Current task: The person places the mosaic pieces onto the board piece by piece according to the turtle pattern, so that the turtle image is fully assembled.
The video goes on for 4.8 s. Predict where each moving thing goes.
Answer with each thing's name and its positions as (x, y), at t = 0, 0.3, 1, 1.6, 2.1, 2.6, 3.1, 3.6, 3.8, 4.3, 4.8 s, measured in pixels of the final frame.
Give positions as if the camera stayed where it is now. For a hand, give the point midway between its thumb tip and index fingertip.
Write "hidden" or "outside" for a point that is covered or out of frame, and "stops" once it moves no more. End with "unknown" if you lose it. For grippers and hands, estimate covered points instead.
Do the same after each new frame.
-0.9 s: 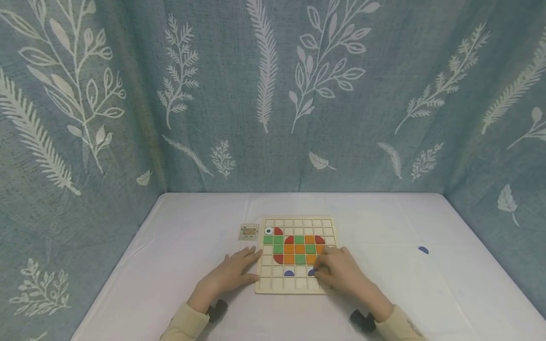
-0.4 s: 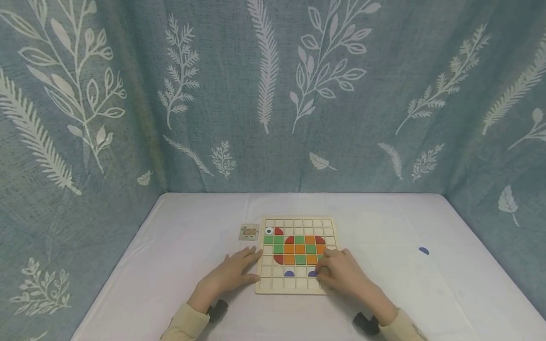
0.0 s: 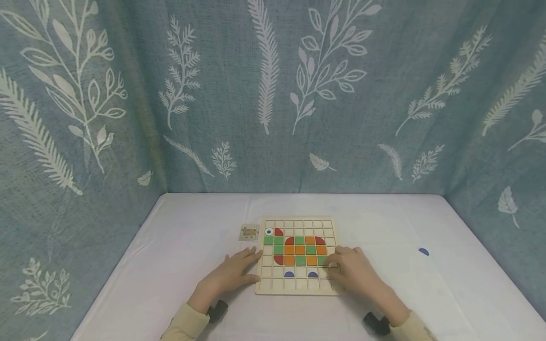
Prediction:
blue semicircle mosaic piece: (424, 251) (424, 251) (424, 251) (424, 250) (424, 250) (423, 250) (409, 247) (387, 244) (378, 244) (353, 244) (337, 248)
right hand: (313, 266) (330, 258) (364, 246) (390, 243) (406, 248) (410, 249) (397, 246) (375, 244) (366, 242) (341, 242) (325, 246)

